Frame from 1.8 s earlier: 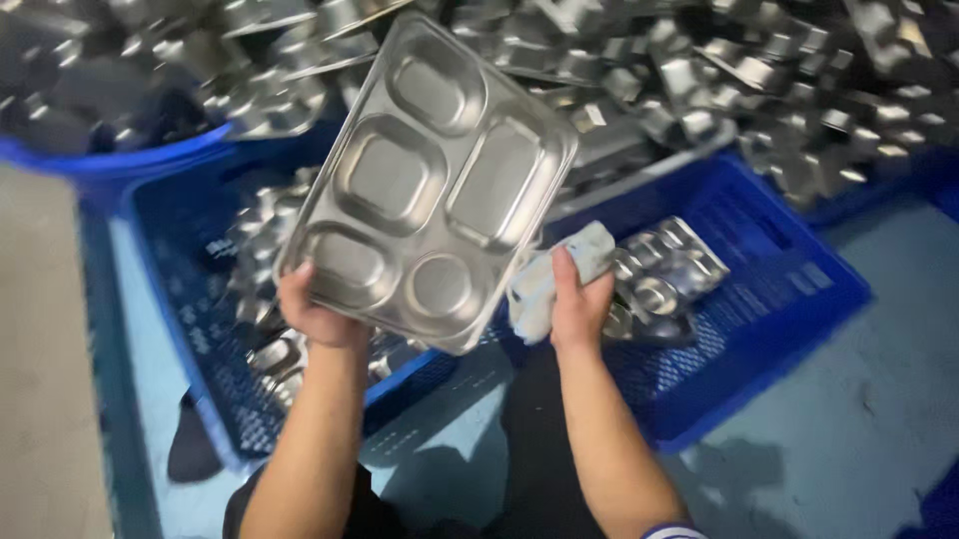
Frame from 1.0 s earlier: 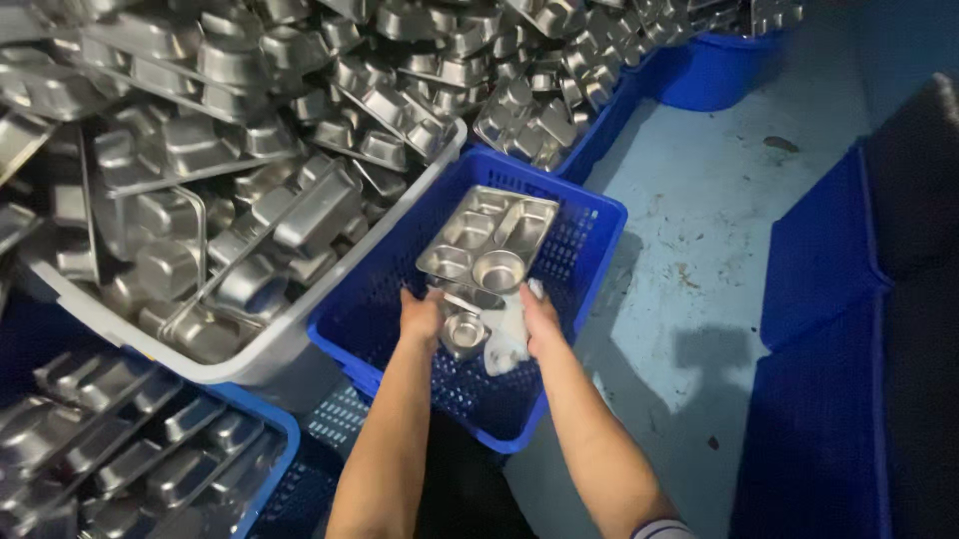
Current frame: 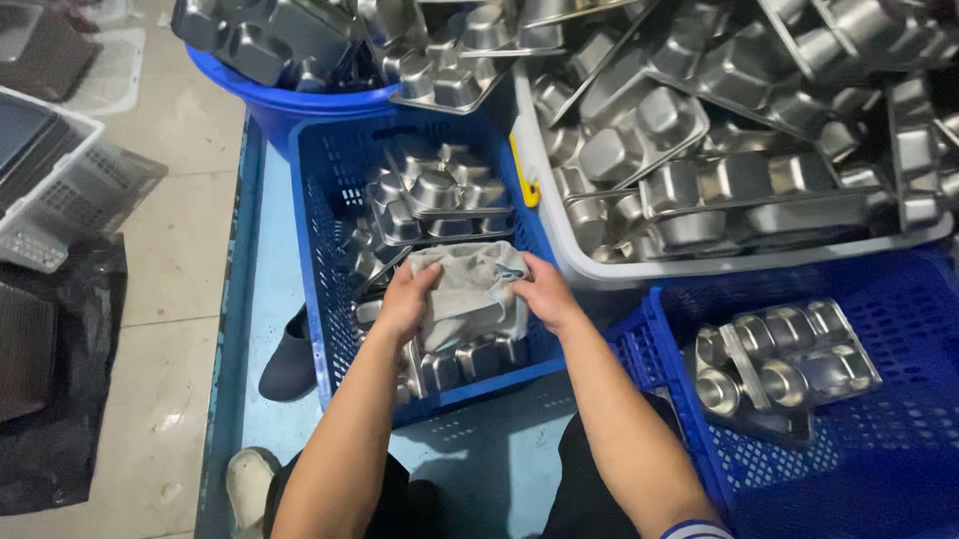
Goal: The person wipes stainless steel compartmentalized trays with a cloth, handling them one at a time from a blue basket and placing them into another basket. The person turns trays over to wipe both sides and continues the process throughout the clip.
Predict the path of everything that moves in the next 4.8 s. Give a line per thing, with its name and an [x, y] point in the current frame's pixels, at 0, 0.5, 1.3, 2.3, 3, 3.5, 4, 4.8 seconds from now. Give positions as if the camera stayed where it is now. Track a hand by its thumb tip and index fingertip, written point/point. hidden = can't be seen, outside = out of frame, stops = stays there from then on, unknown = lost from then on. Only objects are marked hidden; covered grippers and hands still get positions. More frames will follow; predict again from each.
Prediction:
light gray cloth with blue trim: [470, 290] [484, 290] [491, 289] [510, 259] [523, 235] [540, 311] [541, 305] [557, 217]
steel compartment tray: [445, 195] [445, 195] [452, 216] [456, 222] [487, 254] [504, 218] [450, 221] [458, 290]
left hand: [438, 268]/[444, 259] [460, 242]/[445, 231] [456, 279]/[467, 253] [480, 264]/[461, 209] [479, 292]/[484, 268] [495, 306]/[529, 274] [356, 260]/[382, 232] [399, 305]/[408, 239]
right hand: [506, 284]/[503, 256] [503, 274]/[493, 267] [507, 274]/[497, 253] [525, 266]/[516, 235] [548, 234]/[535, 218] [578, 249]/[569, 230] [563, 246]/[570, 231] [493, 276]/[524, 236]

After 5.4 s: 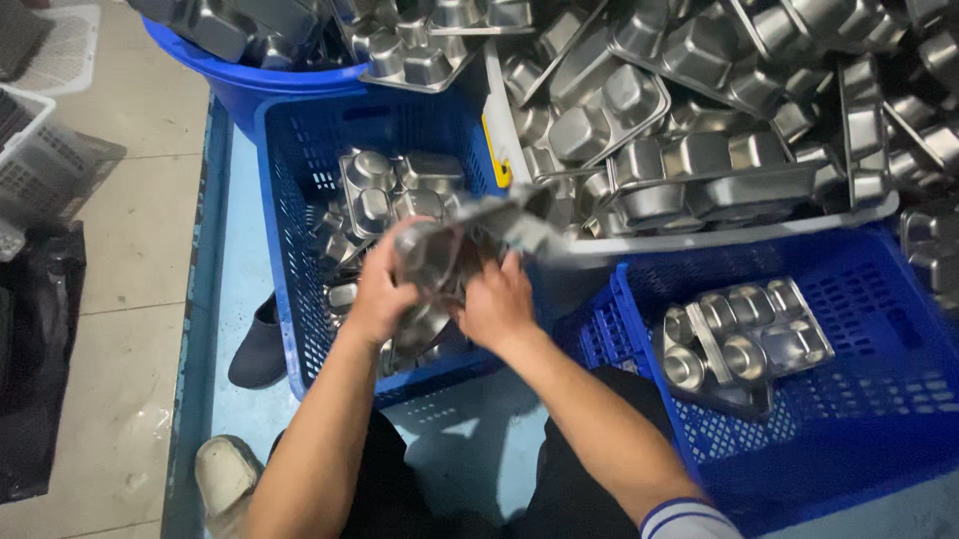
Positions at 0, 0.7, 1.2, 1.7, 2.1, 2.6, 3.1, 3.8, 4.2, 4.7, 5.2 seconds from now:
light gray cloth with blue trim: [502, 237] [526, 241] [622, 227] [639, 428] [707, 457] [689, 341] [479, 262] [492, 294] [506, 289] [507, 287] [493, 289]
steel compartment tray: [457, 269] [482, 270] [433, 205] [715, 274] [720, 362] [755, 334] stops
steel compartment tray: [402, 190] [402, 190] [402, 190] [402, 190] [402, 190] [402, 190] [402, 190] [402, 190] [402, 190] [391, 168] [401, 172]
left hand: [421, 295]/[430, 224] [435, 304]/[452, 228] [344, 254]/[365, 214] [640, 301]/[630, 252] [694, 352]/[668, 307] [592, 318]/[591, 293] [422, 296]/[393, 294] [447, 301]/[459, 283] [450, 291]/[464, 271] [393, 233]/[357, 222] [368, 208]/[348, 221]
right hand: [447, 305]/[469, 258] [513, 231]/[552, 197] [627, 228]/[650, 210] [691, 400]/[727, 380] [745, 430]/[747, 421] [710, 335]/[714, 311] [511, 256]/[515, 245] [507, 267]/[509, 260] [519, 262]/[520, 255] [522, 260]/[523, 253] [516, 267]/[512, 262]

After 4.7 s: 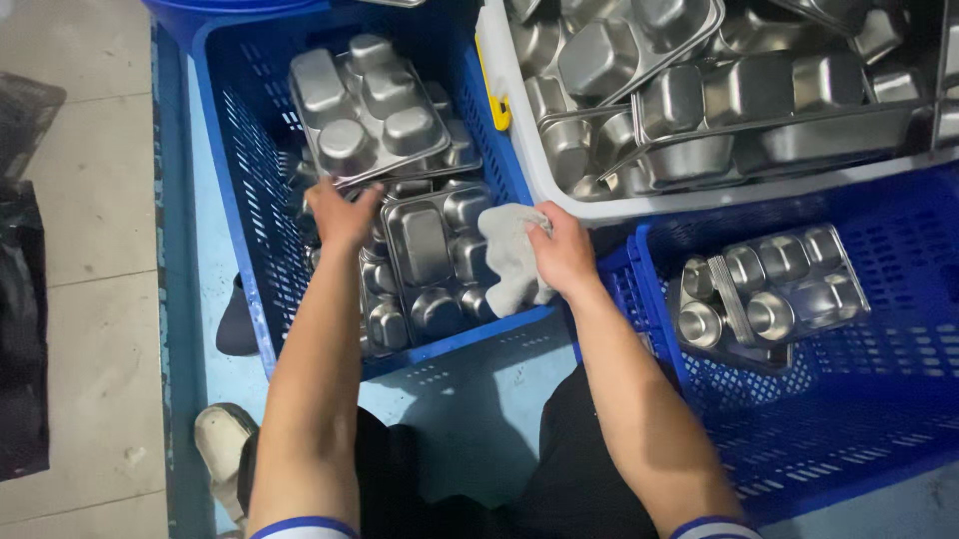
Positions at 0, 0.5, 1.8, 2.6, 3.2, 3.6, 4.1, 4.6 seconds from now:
light gray cloth with blue trim: [514, 258] [498, 261] [615, 278] [755, 347] [664, 324] [500, 317] [494, 316] [454, 353]
steel compartment tray: [367, 112] [380, 115] [641, 135] [867, 220] [729, 197] [471, 211] [359, 222] [333, 209]
left hand: [377, 193]/[335, 183] [346, 164]/[324, 181] [559, 363]/[543, 356] [675, 405]/[716, 355] [610, 468]/[626, 281] [382, 349]/[437, 264] [233, 332]/[296, 232] [229, 325]/[269, 231]
right hand: [530, 225]/[532, 215] [523, 235]/[519, 227] [577, 367]/[623, 265] [667, 406]/[770, 386] [596, 403]/[702, 316] [487, 398]/[513, 325] [480, 383]/[496, 305] [460, 356]/[463, 297]

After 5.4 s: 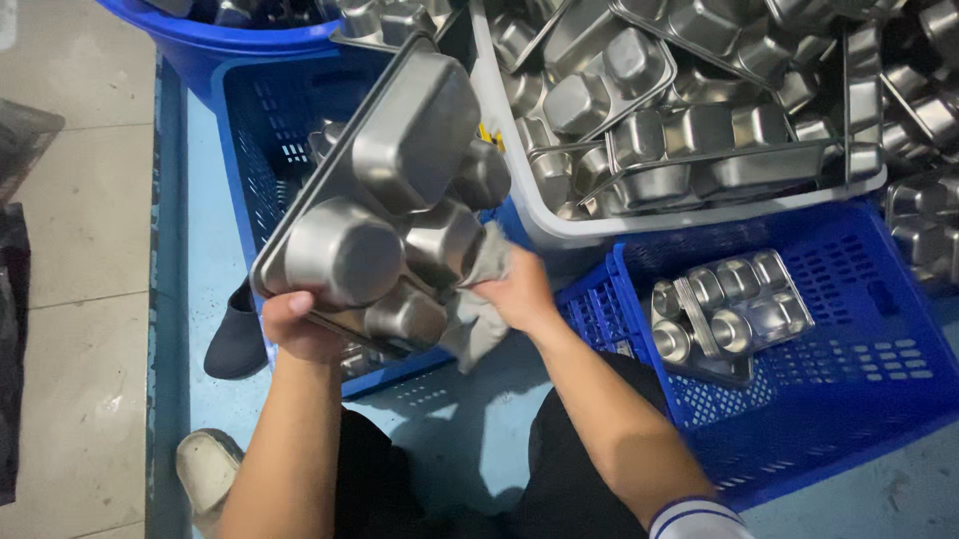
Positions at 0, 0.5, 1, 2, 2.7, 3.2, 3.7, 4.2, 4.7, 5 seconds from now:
light gray cloth with blue trim: [479, 296] [521, 270] [579, 225] [529, 156] [526, 256] [540, 181] [556, 211] [404, 267] [415, 349] [515, 264]
steel compartment tray: [382, 202] [428, 254] [409, 249] [458, 257] [358, 228] [436, 269] [428, 280] [393, 216] [418, 194] [429, 214]
left hand: [303, 299]/[328, 231] [310, 339]/[335, 265] [278, 309]/[319, 248] [382, 381]/[433, 268] [206, 268]/[265, 229] [296, 243]/[289, 175] [310, 239]/[351, 218] [328, 250]/[307, 189] [370, 281]/[313, 190] [348, 274]/[342, 210]
right hand: [467, 284]/[485, 240] [498, 258]/[543, 190] [644, 180]/[594, 162] [539, 150]/[525, 99] [520, 170]/[500, 178] [571, 174]/[550, 157] [545, 195]/[551, 175] [423, 353]/[422, 319] [447, 294]/[435, 273] [533, 212]/[535, 203]

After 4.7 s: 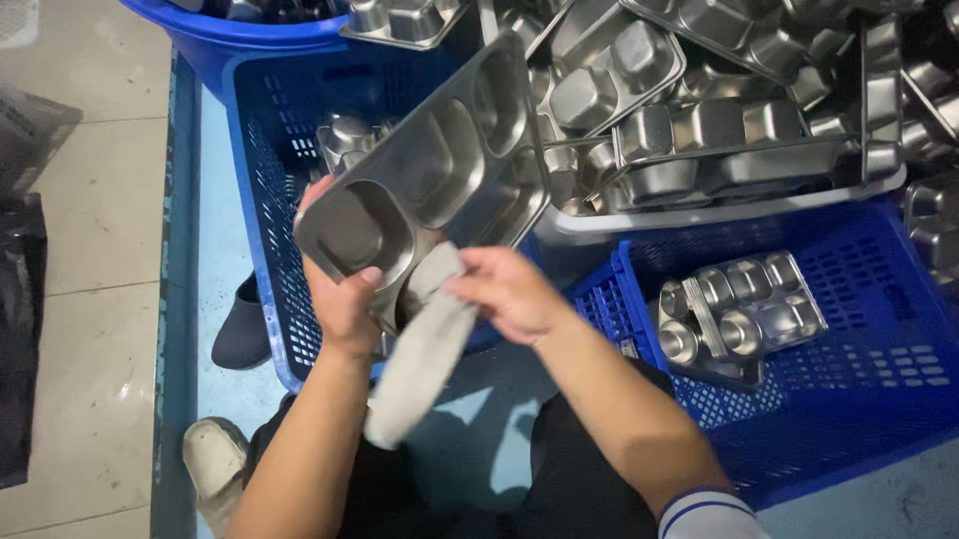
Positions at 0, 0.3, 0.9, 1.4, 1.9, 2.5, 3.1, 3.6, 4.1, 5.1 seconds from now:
light gray cloth with blue trim: [420, 344] [524, 262] [545, 207] [469, 266] [554, 147] [547, 209] [485, 255] [522, 194] [442, 295] [635, 294]
steel compartment tray: [427, 187] [437, 208] [426, 208] [417, 217] [449, 241] [456, 256] [459, 255] [439, 255] [460, 232] [471, 145]
left hand: [375, 274]/[322, 180] [354, 267]/[351, 202] [366, 279]/[348, 214] [361, 278]/[325, 186] [400, 301]/[392, 192] [380, 289]/[385, 189] [430, 298]/[421, 202] [387, 267]/[383, 195] [436, 267]/[419, 196] [332, 239]/[379, 179]
right hand: [454, 290]/[443, 269] [544, 209]/[546, 201] [473, 242]/[508, 191] [460, 274]/[469, 233] [496, 224]/[524, 171] [533, 219]/[532, 198] [473, 287]/[464, 241] [534, 200]/[549, 171] [406, 340]/[420, 260] [676, 303]/[665, 280]

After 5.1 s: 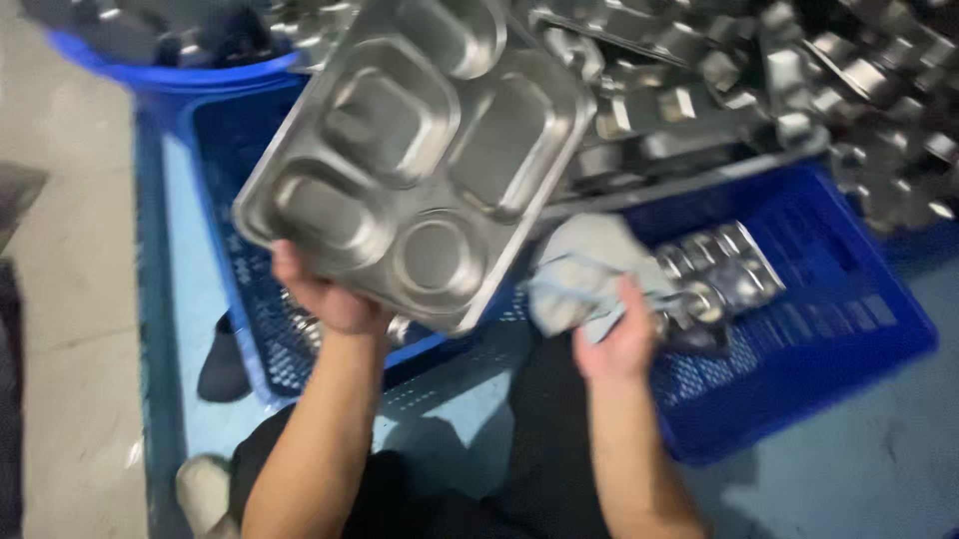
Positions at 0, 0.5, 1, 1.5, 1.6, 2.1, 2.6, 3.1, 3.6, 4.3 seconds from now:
light gray cloth with blue trim: [592, 274] [739, 415] [690, 336] [575, 160] [521, 178] [373, 173] [399, 283] [397, 286] [424, 275] [415, 259]
steel compartment tray: [415, 150] [722, 303] [721, 276] stops
left hand: [284, 253]/[326, 191] [692, 293]/[683, 271] [636, 297]/[615, 264] [486, 222]/[501, 199] [436, 228]/[447, 206] [218, 188]/[178, 141] [293, 275]/[297, 273] [265, 273]/[265, 268] [317, 298]/[335, 290] [281, 286]/[288, 271]
right hand: [629, 277]/[618, 257] [742, 398]/[751, 392] [733, 340]/[718, 321] [654, 122]/[620, 102] [592, 98]/[584, 80] [557, 85]/[553, 63] [487, 214]/[485, 197] [492, 221]/[490, 211] [519, 215]/[516, 206] [521, 206]/[515, 194]

